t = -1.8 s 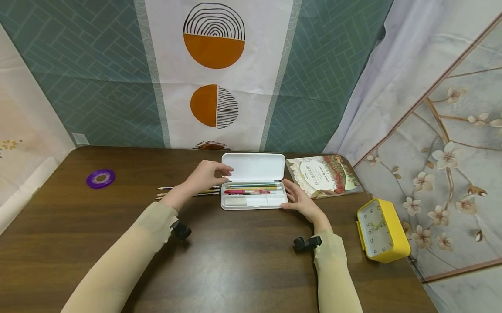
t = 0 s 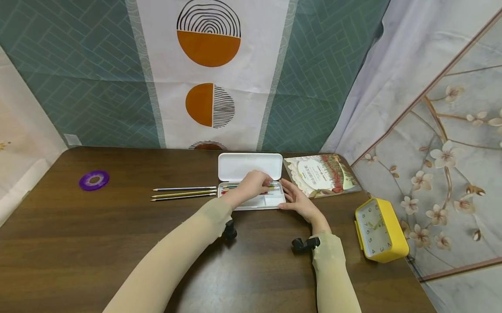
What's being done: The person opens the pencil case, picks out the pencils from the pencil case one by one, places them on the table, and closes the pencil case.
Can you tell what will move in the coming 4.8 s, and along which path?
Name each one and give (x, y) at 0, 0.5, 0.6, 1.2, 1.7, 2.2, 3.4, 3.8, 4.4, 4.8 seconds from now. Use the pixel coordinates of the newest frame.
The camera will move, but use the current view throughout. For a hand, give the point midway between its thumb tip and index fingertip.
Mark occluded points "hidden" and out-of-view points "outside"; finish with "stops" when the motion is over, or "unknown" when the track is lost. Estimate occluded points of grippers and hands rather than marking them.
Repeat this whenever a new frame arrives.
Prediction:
yellow striped pencil: hidden hidden hidden (250, 187) (250, 186) (248, 184) (206, 183) (185, 189) (182, 197) (182, 198)
left hand: (270, 186) (268, 187) (268, 186) (269, 184) (269, 182) (270, 179) (228, 179) (208, 184) (202, 191) (202, 193)

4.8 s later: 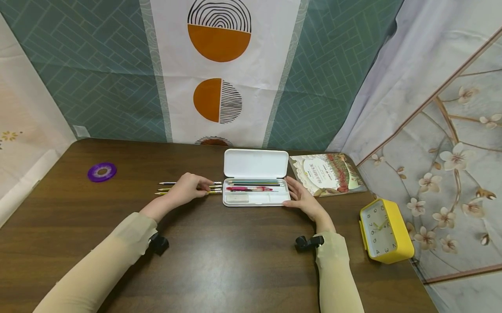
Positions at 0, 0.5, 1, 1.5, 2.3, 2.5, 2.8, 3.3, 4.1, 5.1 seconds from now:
left hand: (208, 189) (207, 190) (207, 191) (208, 191) (235, 180) (238, 180) (241, 180) stops

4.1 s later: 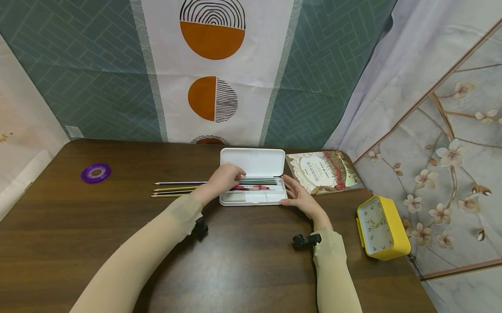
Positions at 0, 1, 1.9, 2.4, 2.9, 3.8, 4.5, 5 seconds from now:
teal pencil: (253, 180) (253, 180) (250, 178) (233, 176) (195, 181) (185, 196) stops
left hand: (240, 179) (240, 180) (237, 177) (216, 173) (187, 178) (166, 192) (167, 196) (167, 197)

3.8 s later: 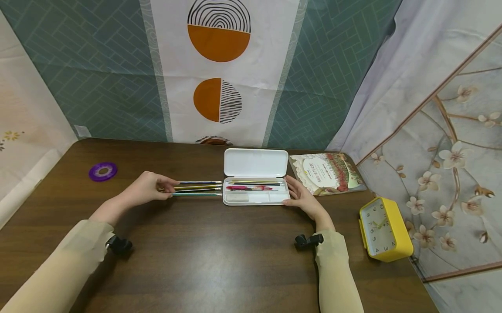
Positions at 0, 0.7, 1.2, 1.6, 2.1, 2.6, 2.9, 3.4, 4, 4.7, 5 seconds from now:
left hand: (171, 190) (172, 195) (172, 196) (173, 196) (172, 196) (178, 190) (202, 179) (254, 166) (277, 174) (273, 179) (271, 181)

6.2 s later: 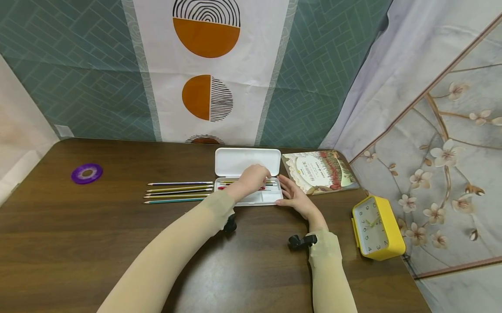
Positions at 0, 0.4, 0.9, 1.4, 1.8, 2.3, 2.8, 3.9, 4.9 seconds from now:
dark green pencil: (249, 183) (250, 183) (251, 182) (251, 180) (250, 178) (251, 174) (226, 171) (179, 198) (178, 204)
left hand: (264, 180) (264, 180) (266, 181) (266, 178) (267, 176) (264, 170) (241, 168) (193, 195) (195, 201)

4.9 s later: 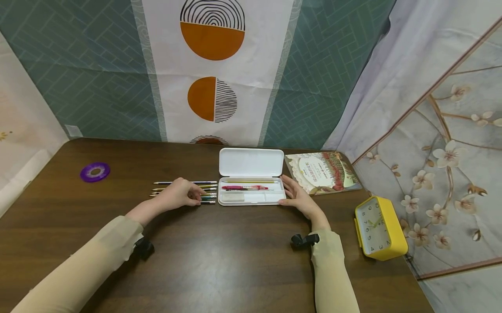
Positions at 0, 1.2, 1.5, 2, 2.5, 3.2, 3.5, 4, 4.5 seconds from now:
left hand: (200, 200) (204, 199) (212, 193) (228, 183) (236, 179) (237, 181) unknown

